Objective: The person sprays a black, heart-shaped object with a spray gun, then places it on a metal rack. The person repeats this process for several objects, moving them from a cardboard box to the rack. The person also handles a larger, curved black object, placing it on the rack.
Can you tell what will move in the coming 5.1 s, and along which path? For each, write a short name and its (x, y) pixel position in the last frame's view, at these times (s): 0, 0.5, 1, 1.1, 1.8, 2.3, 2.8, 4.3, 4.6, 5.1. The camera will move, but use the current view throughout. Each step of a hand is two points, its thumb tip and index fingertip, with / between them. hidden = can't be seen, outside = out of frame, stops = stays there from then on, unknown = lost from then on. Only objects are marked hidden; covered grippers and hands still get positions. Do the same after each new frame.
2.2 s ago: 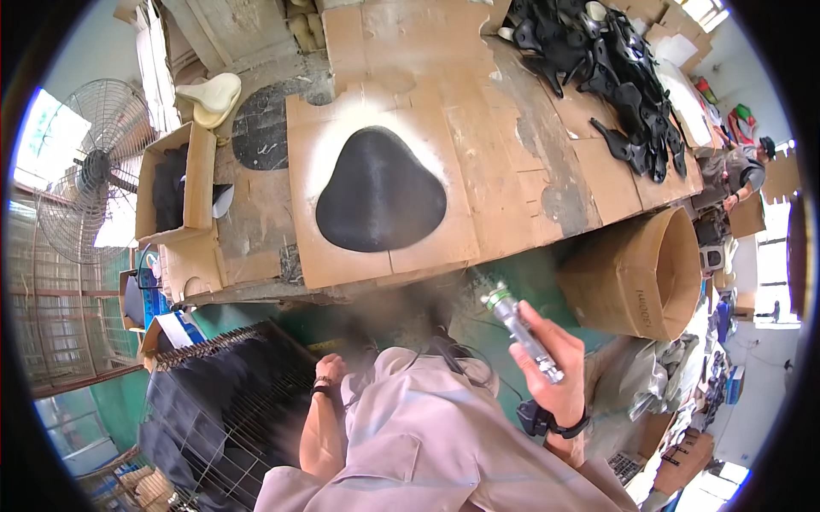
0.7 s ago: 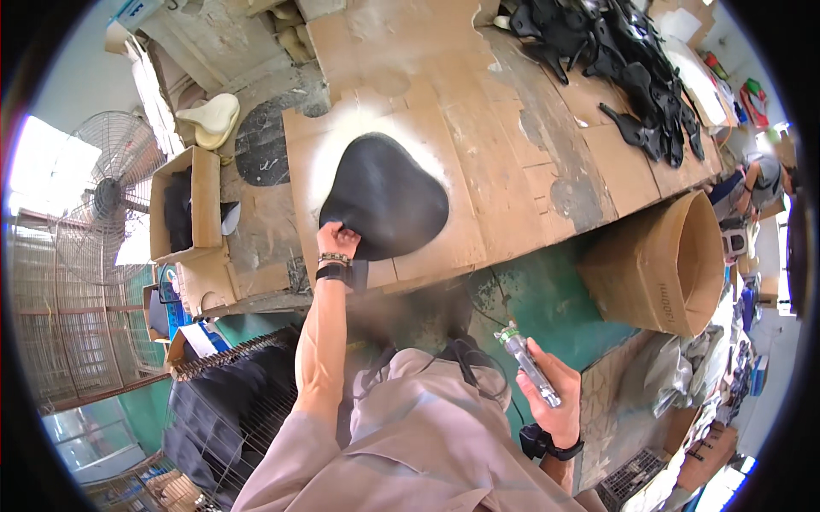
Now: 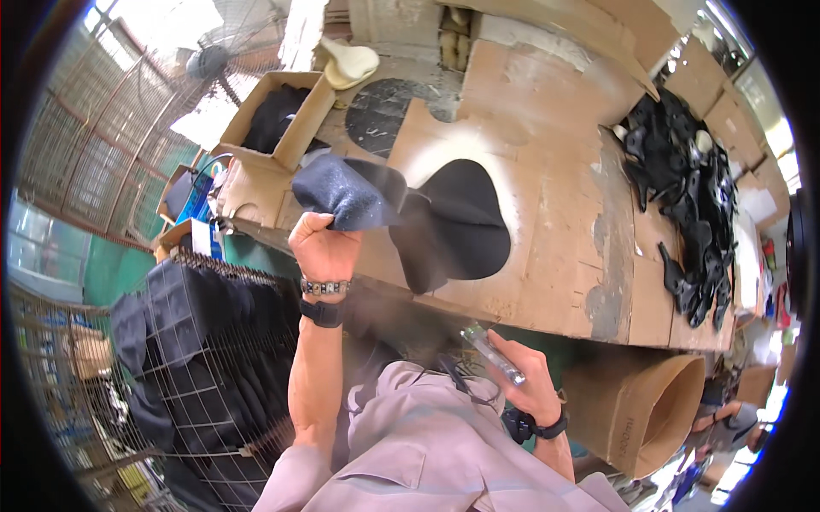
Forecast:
silver spray gun with green collar: (491, 353) (383, 286) (473, 233) (469, 238) (527, 248) stops
black heart-shaped saddle cover: (348, 193) (311, 214) (206, 273) (204, 285) (227, 326) (156, 436) (186, 486) (255, 494) stops
black heart-shaped saddle cover: (425, 250) (414, 238) (354, 228) (306, 242) (308, 257) (365, 327) (371, 318) (373, 334) (361, 337) (297, 321)
left hand: (318, 217)/(325, 182) (320, 230)/(328, 197) (227, 307)/(224, 266) (218, 323)/(215, 283) (207, 368)/(198, 327) (177, 460)/(163, 443) outside/(189, 509) outside outside (279, 337)/(260, 310)
right hand: (494, 370)/(494, 334) (391, 298)/(387, 274) (470, 246)/(468, 242) (469, 251)/(468, 239) (391, 279)/(391, 229) (339, 302)/(340, 301) (380, 304)/(387, 302) (377, 321)/(381, 317) (368, 321)/(372, 317) (314, 309)/(320, 313)

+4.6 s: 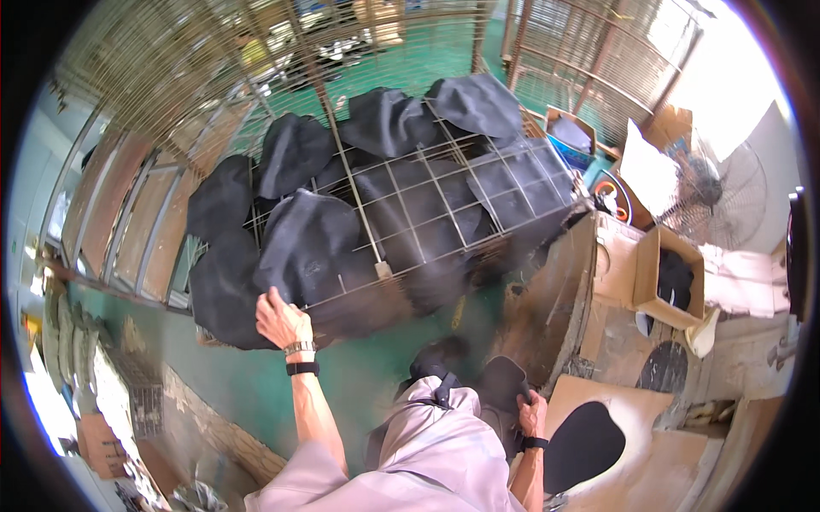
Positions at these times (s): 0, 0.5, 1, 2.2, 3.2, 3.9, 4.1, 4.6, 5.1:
black heart-shaped saddle cover: (502, 388) (568, 375) (572, 425) (590, 483) (568, 449) (579, 444) (593, 457) (582, 440) (583, 445)
left hand: (290, 307)/(271, 288) (553, 360)/(562, 324) (598, 425)/(605, 424) (589, 473)/(594, 471) (582, 420)/(600, 409) (600, 413)/(605, 407) (623, 427)/(625, 423) (604, 411)/(603, 396) (590, 404)/(600, 396)
right hand: (520, 397)/(521, 398) (580, 396)/(573, 397) (559, 442)/(553, 447) (565, 474)/(580, 488) (555, 469)/(549, 471) (567, 473)/(560, 478) (585, 484)/(577, 487) (570, 470)/(567, 471) (566, 483)/(571, 485)

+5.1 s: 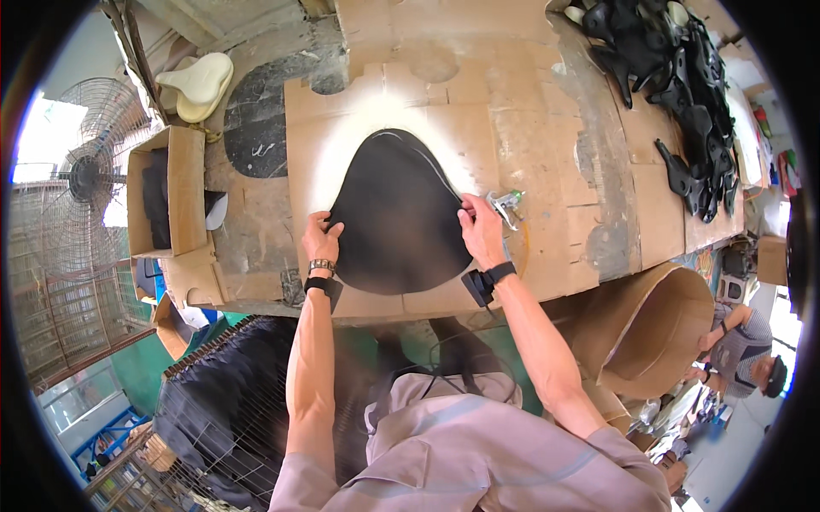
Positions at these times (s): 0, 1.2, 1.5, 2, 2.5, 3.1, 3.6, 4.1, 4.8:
silver spray gun with green collar: (504, 206) (496, 216) (520, 263) (495, 496) outside outside outside outside outside
left hand: (341, 226)/(326, 215) (396, 279)/(374, 240) (397, 277)/(376, 239) (390, 292)/(379, 263) (351, 370)/(351, 368) (346, 354)/(347, 351) (351, 363)/(352, 359) (350, 365)/(352, 365) (352, 357)/(353, 357)
right hand: (464, 213)/(467, 199) (495, 252)/(506, 234) (518, 277)/(532, 275) (511, 482)/(530, 458) (496, 502)/(516, 485) (518, 497)/(543, 481) (481, 511)/(489, 492) (508, 477)/(525, 462) (497, 496)/(513, 481)

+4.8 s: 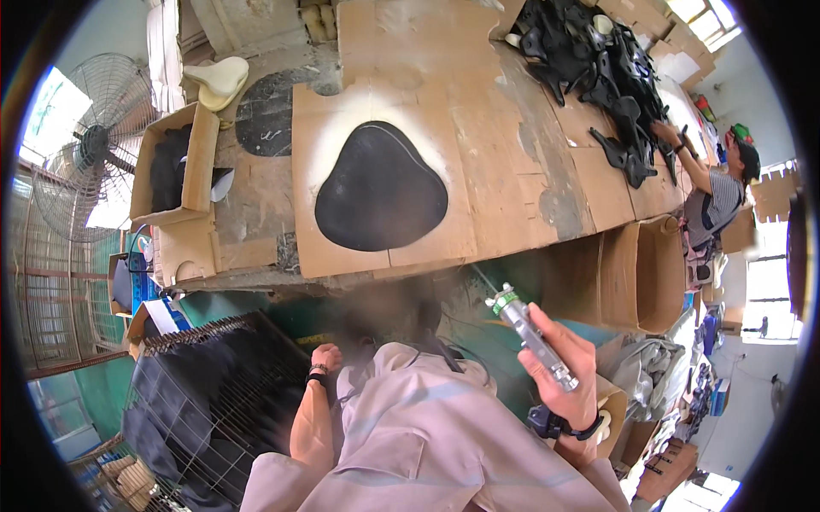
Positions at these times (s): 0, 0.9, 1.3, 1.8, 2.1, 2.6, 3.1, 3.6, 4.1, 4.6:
silver spray gun with green collar: (530, 337) (528, 366) (557, 373) (560, 360) (548, 344) (484, 318) (379, 349) (393, 336) (519, 325) (529, 341)
black heart-shaped saddle cover: (381, 192) (381, 192) (381, 192) (380, 190) (379, 181) (257, 327) (199, 498) (249, 489) hidden hidden
left hand: (335, 346)/(336, 346) (325, 277)/(323, 270) (336, 239)/(322, 226) (332, 234)/(324, 228) (332, 195)/(336, 181) (237, 349)/(223, 321) outside (285, 470)/(275, 449) (337, 360)/(338, 360) (327, 354)/(328, 351)
right hand: (524, 360)/(532, 308) (534, 375)/(540, 334) (547, 390)/(559, 350) (550, 377)/(565, 336) (541, 360)/(551, 324) (483, 336)/(476, 310) (393, 366)/(364, 338) (415, 354)/(393, 332) (519, 342)/(518, 301) (527, 355)/(535, 312)

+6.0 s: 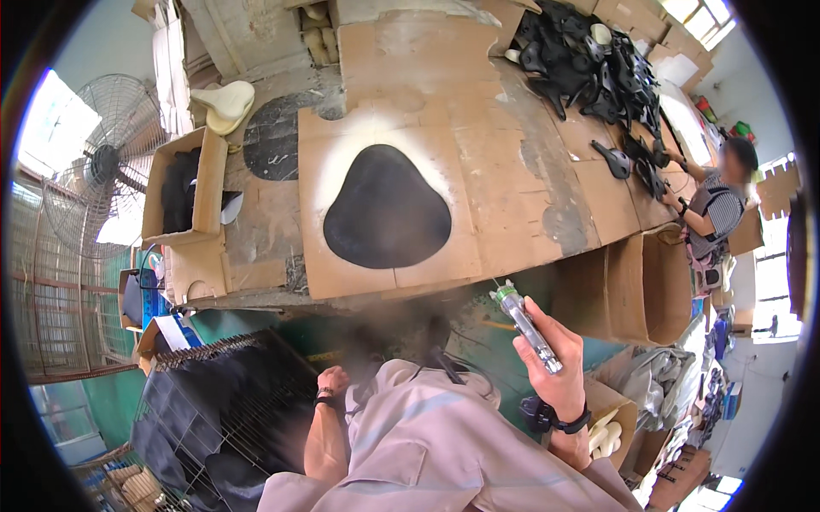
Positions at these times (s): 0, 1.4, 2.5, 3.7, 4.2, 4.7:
silver spray gun with green collar: (524, 325) (533, 356) (529, 379) (513, 357) (429, 358) (373, 369)
black heart-shaped saddle cover: (387, 212) (387, 212) (387, 213) (251, 251) (155, 381) (170, 412)
left hand: (339, 367)/(341, 366) (342, 362)/(343, 360) (343, 251)/(335, 245) (222, 336)/(217, 308) (133, 411)/(121, 395) (175, 462)/(178, 466)
right hand: (521, 344)/(530, 302) (530, 375)/(539, 333) (523, 399)/(537, 354) (509, 370)/(502, 342) (432, 370)/(417, 345) (380, 385)/(366, 360)

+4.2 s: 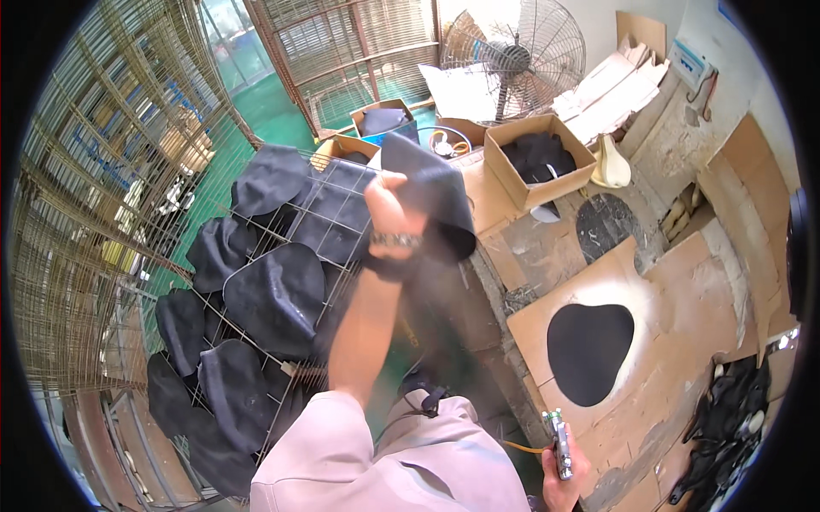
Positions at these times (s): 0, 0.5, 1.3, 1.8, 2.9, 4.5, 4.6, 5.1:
silver spray gun with green collar: (559, 443) (537, 408) (509, 369) hidden (534, 412) (561, 495) (568, 503) (586, 466)
black heart-shaped saddle cover: (429, 195) (347, 193) (349, 210) (349, 210) (349, 210) hidden hidden hidden
hinged wire rack shelf: (115, 192) (115, 192) (115, 192) (68, 197) (243, 296) hidden hidden hidden
left hand: (399, 171)/(411, 155) (293, 203)/(290, 206) (187, 114)/(173, 113) (96, 108)/(92, 113) (290, 278)/(271, 278) (431, 356)/(432, 354) (413, 361)/(413, 361) (439, 349)/(443, 352)
right hand: (550, 449)/(564, 430) (527, 418)/(539, 400) (519, 392)/(516, 366) (508, 374)/(502, 351) (526, 423)/(536, 398) (553, 501)/(587, 486) (552, 507)/(584, 494) (571, 471)/(604, 458)

